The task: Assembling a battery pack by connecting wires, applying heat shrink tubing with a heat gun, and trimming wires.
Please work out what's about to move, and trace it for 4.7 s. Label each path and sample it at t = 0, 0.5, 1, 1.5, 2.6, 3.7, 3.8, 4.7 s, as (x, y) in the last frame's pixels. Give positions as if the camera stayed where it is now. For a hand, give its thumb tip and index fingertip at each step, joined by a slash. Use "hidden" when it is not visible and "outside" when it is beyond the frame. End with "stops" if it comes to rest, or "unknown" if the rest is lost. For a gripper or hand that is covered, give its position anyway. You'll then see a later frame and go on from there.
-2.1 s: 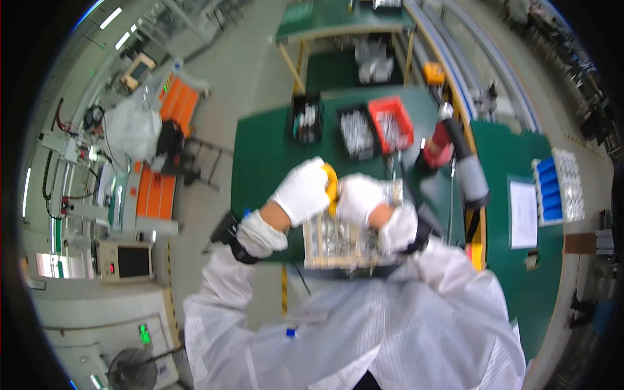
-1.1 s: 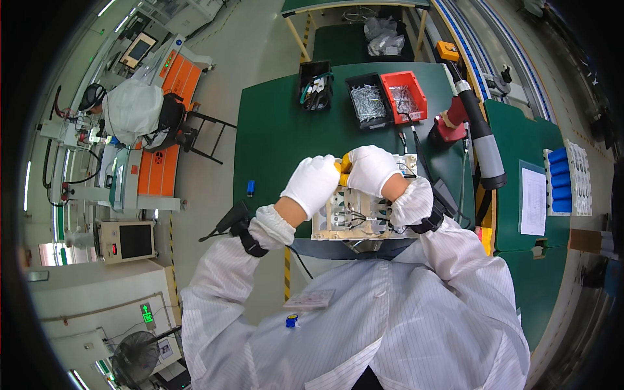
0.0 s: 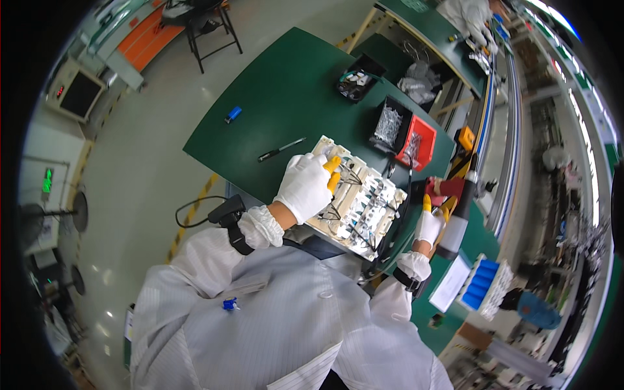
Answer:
red and grey cordless power tool: (460, 200) (457, 167) (438, 164) (435, 163) (469, 224) (465, 210) stops
marker pen: (282, 149) (282, 149) (282, 149) (282, 149) hidden (291, 146) (288, 148) (388, 276)
left hand: (335, 177)/(328, 171) (337, 182)/(333, 178) (342, 184)/(342, 181) (345, 183)/(343, 179) (343, 156)/(338, 155) (279, 154)/(274, 141) (275, 159)/(270, 147) (315, 278)/(309, 278)
right hand: (429, 198)/(440, 202) (425, 168)/(423, 166) (402, 182)/(397, 172) (395, 185)/(393, 175) (458, 192)/(456, 185) (425, 226)/(430, 222) (419, 236)/(423, 231) (361, 278)/(358, 268)

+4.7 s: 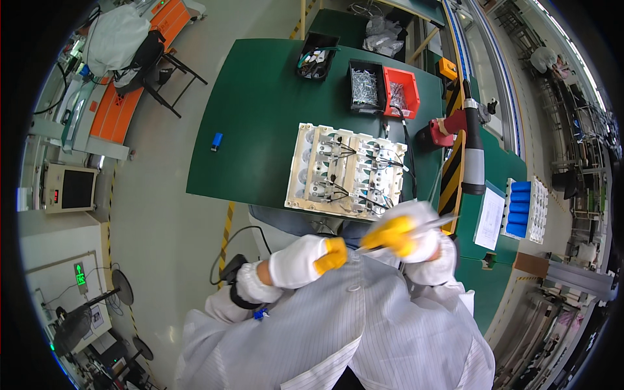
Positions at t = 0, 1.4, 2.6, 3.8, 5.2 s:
marker pen: (409, 232) (399, 122) (399, 162) (398, 174) (355, 109)
left hand: (344, 261)/(339, 263) (246, 163)/(241, 169) stops
right hand: (384, 245)/(379, 235) (378, 129)/(383, 132) (374, 170)/(379, 173) (371, 183)/(377, 187) (335, 125)/(341, 125)

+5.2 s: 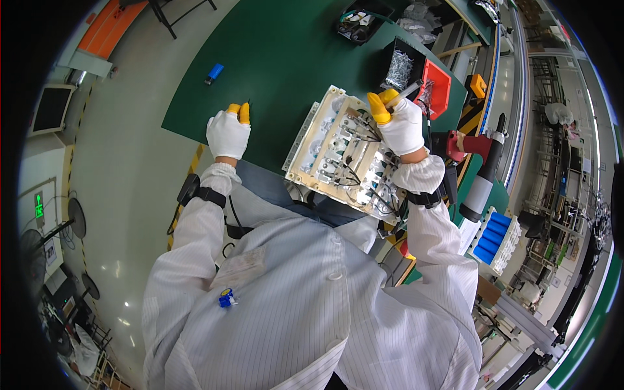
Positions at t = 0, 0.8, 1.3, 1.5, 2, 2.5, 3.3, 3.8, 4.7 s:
marker pen: (400, 97) (398, 96) (395, 97) (396, 97) (391, 106) (409, 110) (393, 142) (386, 141) (379, 145)
right hand: (366, 101)/(371, 103) (368, 100)/(372, 107) (364, 107)/(368, 113) (365, 108)/(370, 114) (357, 118)/(362, 119) (375, 108)/(378, 113) (358, 147)/(359, 146) (353, 146)/(357, 149) (346, 154)/(350, 155)

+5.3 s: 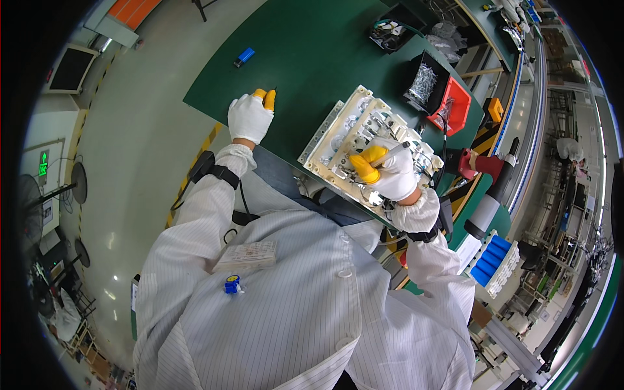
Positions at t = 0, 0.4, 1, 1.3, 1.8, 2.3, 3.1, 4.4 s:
marker pen: (385, 157) (440, 177) (392, 219) (385, 219) (380, 210) (414, 176) (309, 88) (309, 88)
beige slatted jig frame: (370, 156) (370, 156) (370, 156) (370, 156) (370, 156) (370, 156) (370, 156) (293, 33)
left hand: (271, 96)/(261, 99) (285, 135)/(285, 127) (319, 208)/(319, 195) (322, 213)/(320, 199) (340, 231)/(334, 221) (375, 191)/(368, 190) (363, 212)/(368, 201) outside
right hand: (352, 165)/(362, 163) (420, 167)/(417, 158) (367, 213)/(374, 205) (352, 214)/(359, 204) (378, 203)/(359, 214) (444, 208)/(420, 192) (441, 185)/(434, 180) (419, 161)/(414, 169)

